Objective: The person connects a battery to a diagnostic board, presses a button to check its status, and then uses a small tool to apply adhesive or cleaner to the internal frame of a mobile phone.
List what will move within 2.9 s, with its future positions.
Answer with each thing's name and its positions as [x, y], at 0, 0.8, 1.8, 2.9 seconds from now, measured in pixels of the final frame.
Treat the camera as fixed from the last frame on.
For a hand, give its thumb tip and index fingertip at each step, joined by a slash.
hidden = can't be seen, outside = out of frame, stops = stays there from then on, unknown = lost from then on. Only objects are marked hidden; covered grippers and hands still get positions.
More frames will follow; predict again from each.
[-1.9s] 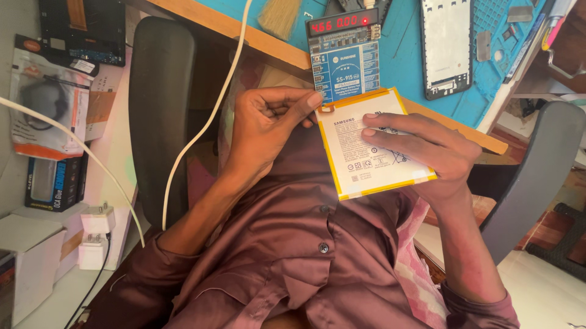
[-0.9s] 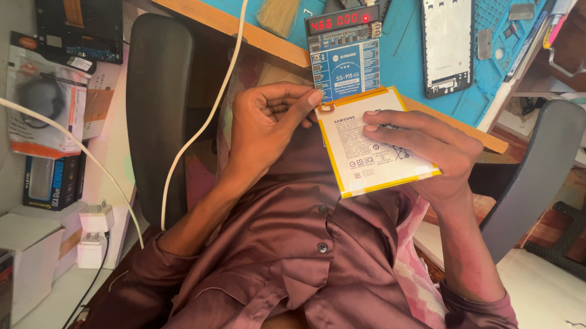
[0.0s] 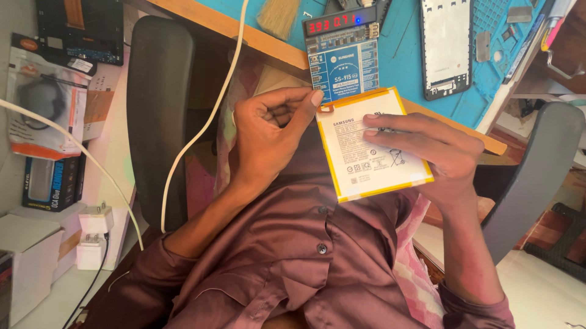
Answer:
white Samsung battery with yellow edges: [372, 144] [356, 107] [369, 121] [366, 122]
blue diagnostic board with red display: [343, 55] [319, 30] [335, 42] [335, 47]
left hand: [318, 98]/[321, 90] [301, 83]/[303, 70] [314, 95]/[319, 84] [317, 98]/[319, 89]
right hand: [372, 154]/[370, 131] [389, 166]/[396, 89] [374, 130]/[379, 102] [371, 131]/[378, 102]

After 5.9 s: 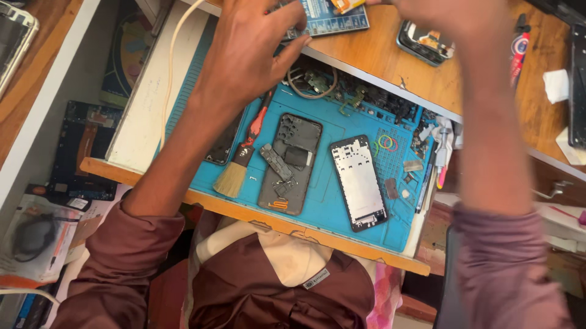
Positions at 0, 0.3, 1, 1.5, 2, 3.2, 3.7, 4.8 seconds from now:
white Samsung battery with yellow edges: hidden hidden [364, 6] outside outside outside outside outside
blue diagnostic board with red display: [325, 15] [322, 11] [298, 5] [302, 7] [304, 6] [297, 5] stops
left hand: [298, 37]/[289, 30] [297, 39]/[296, 28] [299, 37]/[304, 20] [300, 43]/[307, 27] [295, 44]/[305, 29] [296, 45]/[303, 25] [307, 54]/[316, 28] [297, 50]/[317, 28]

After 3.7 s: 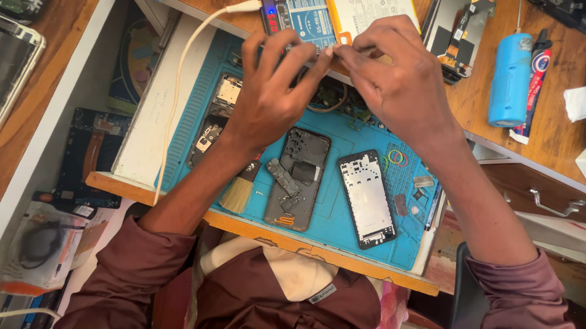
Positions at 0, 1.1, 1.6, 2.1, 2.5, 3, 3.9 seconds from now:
left hand: [314, 75]/[323, 50] [304, 70]/[324, 49] [304, 69]/[324, 49] [302, 68]/[319, 48] [305, 70]/[321, 49] [305, 71]/[320, 49] [301, 73]/[319, 51]

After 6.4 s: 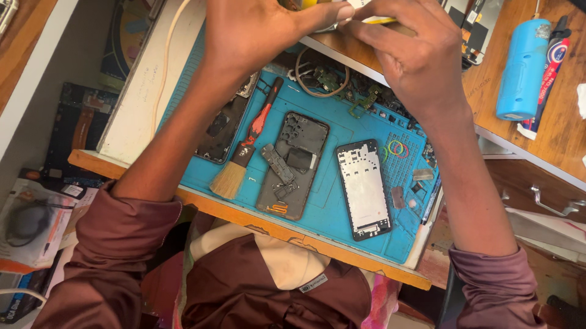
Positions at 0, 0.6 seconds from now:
left hand: [340, 14]/[302, 3] [346, 7]/[289, 14]

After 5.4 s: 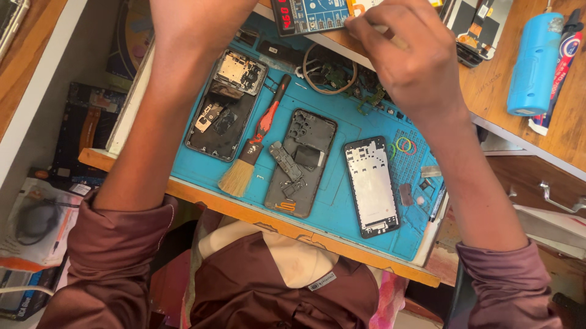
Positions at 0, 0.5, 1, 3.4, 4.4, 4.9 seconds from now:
white Samsung battery with yellow edges: [375, 5] [376, 8] [389, 5] [355, 8] [355, 8] hidden
right hand: [369, 34]/[360, 25] [375, 38]/[361, 26] [384, 38]/[365, 30] [344, 15]/outside outside [342, 4]/outside

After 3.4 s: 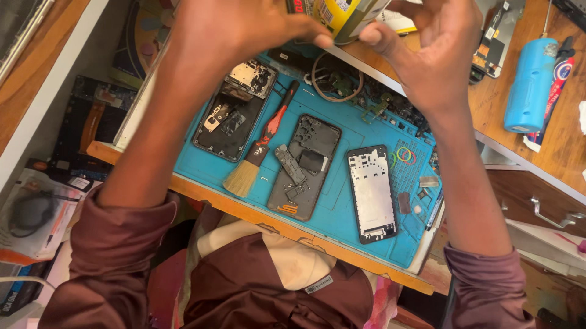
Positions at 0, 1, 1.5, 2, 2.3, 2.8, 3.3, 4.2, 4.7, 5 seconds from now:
white Samsung battery with yellow edges: [396, 20] [396, 20] hidden hidden hidden hidden hidden outside outside outside
yellow can with barcode: [348, 15] [341, 16] [340, 19] [342, 18] [337, 20] [337, 17] [338, 19] hidden hidden outside
right hand: [363, 30]/outside [371, 1]/[379, 5] [361, 19]/[369, 4] [371, 13]/outside [359, 10]/[365, 8] [364, 12]/outside [359, 26]/outside outside unknown

